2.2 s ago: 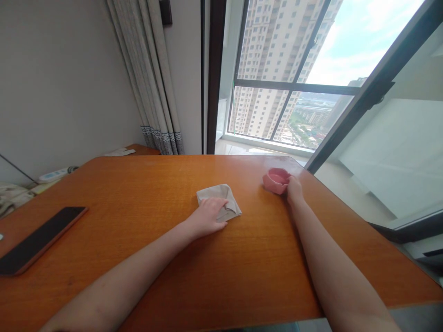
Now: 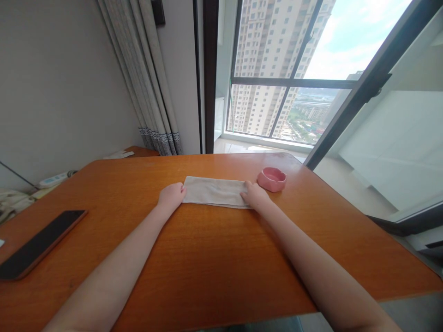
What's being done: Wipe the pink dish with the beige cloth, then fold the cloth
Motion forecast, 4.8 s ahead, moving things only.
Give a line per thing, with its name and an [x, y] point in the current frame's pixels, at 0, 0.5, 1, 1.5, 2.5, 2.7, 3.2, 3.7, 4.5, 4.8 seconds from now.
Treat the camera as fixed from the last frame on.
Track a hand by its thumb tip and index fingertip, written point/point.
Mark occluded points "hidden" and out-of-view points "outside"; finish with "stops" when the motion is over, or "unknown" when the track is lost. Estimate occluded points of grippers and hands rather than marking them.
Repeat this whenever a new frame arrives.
beige cloth: [216, 192] [212, 190] [212, 190] [212, 190] [204, 189] [199, 190] [206, 192] [210, 193] [293, 214] [303, 215]
left hand: [184, 189]/[181, 195] [183, 189]/[180, 187] [184, 184]/[185, 187] [183, 185]/[183, 186] [178, 183]/[177, 183] [179, 176]/[177, 171] [217, 198]/[222, 196] [212, 191]/[214, 183] [210, 200]/[211, 191] [211, 198]/[214, 191]
right hand: [241, 192]/[244, 185] [240, 190]/[243, 181] [240, 191]/[240, 185] [242, 192]/[240, 191] [224, 193]/[229, 189] [222, 197]/[219, 192] [221, 198]/[218, 194] [226, 190]/[224, 176] [296, 218]/[288, 203] [261, 204]/[253, 194]

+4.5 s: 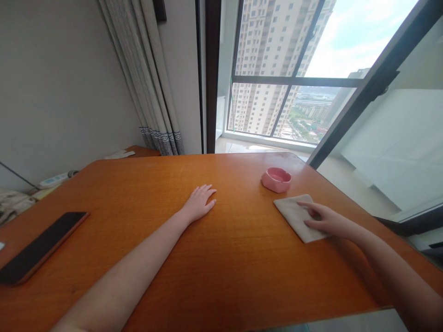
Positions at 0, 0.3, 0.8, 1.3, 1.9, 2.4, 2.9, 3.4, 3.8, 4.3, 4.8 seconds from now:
pink dish: [276, 179] [276, 179] [276, 179] [276, 179] [277, 178] [234, 184] [193, 181] [152, 182] stops
beige cloth: [303, 218] [315, 219] [315, 219] [315, 219] [315, 219] [315, 219] [315, 219] [315, 219] [312, 220] [242, 233] [201, 231]
left hand: [216, 202]/[216, 192] [217, 200]/[220, 193] [219, 211]/[222, 210] [219, 211]/[222, 210] [220, 208]/[224, 205] [221, 205]/[226, 189] [198, 197]/[191, 194] [161, 193]/[154, 190] [164, 193]/[155, 190] [223, 221]/[221, 215] [214, 240]/[219, 233]
right hand: [306, 222]/[296, 205] [269, 206]/[260, 196] [221, 205]/[211, 201] [221, 207]/[210, 201] [267, 183]/[272, 180] [233, 198]/[236, 198] [229, 201]/[222, 185] [231, 201]/[224, 197] [287, 204]/[285, 203] [231, 201]/[229, 201] [241, 195]/[236, 194]

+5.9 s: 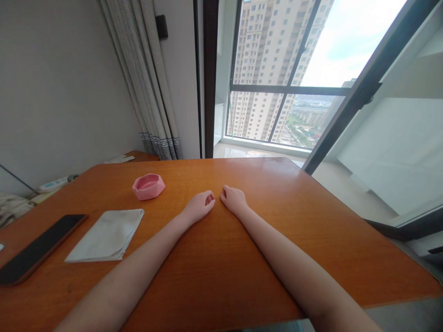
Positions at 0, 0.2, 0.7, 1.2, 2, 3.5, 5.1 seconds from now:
pink dish: [148, 186] [148, 186] [148, 186] [148, 186] [160, 182] [212, 195] hidden
beige cloth: [108, 235] [108, 235] [108, 235] [108, 235] [108, 235] [115, 236] [216, 194]
left hand: [213, 202]/[214, 204] [219, 197]/[223, 199] [219, 202]/[220, 205] [198, 186]/[202, 182] [172, 189]/[166, 192] [100, 227]/[92, 229] unknown
right hand: [223, 193]/[224, 194] [221, 195]/[219, 192] [220, 199]/[220, 200] [225, 198]/[220, 196] [221, 194]/[218, 187] [222, 188]/[215, 186] [208, 207]/[209, 206]

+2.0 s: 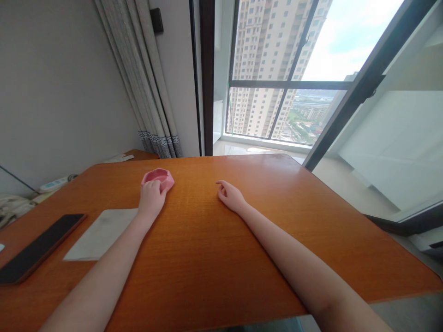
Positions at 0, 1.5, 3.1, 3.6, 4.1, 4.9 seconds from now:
pink dish: [158, 181] [210, 194] hidden [206, 182] stops
beige cloth: [102, 234] [114, 235] [214, 193] stops
left hand: [170, 188]/[165, 191] [98, 226]/[91, 228] unknown
right hand: [220, 192]/[217, 185] [221, 186]/[214, 184] [207, 206]/[207, 204] [207, 199]/[205, 200] stops

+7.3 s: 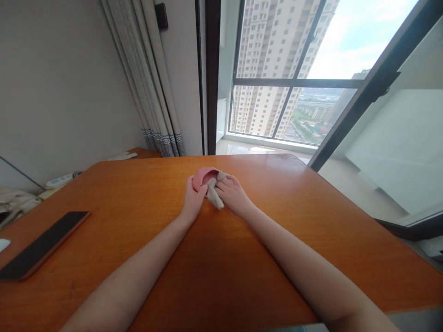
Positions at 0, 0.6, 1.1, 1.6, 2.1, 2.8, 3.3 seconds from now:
beige cloth: [216, 191] [218, 191] [218, 193] [215, 197] stops

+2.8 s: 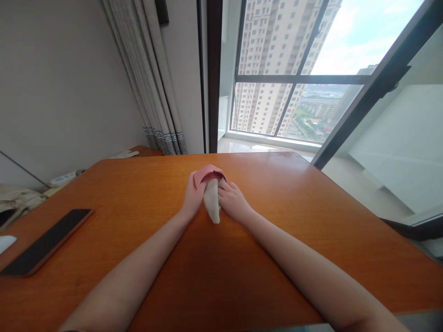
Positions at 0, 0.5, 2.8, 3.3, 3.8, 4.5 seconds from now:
beige cloth: [213, 198] [213, 196] [214, 189] [209, 193] [213, 190] [211, 188]
right hand: [214, 197]/[214, 197] [215, 196]/[213, 196] [220, 190]/[213, 182] [209, 199]/[200, 190] [214, 195]/[209, 189] [213, 199]/[206, 188]

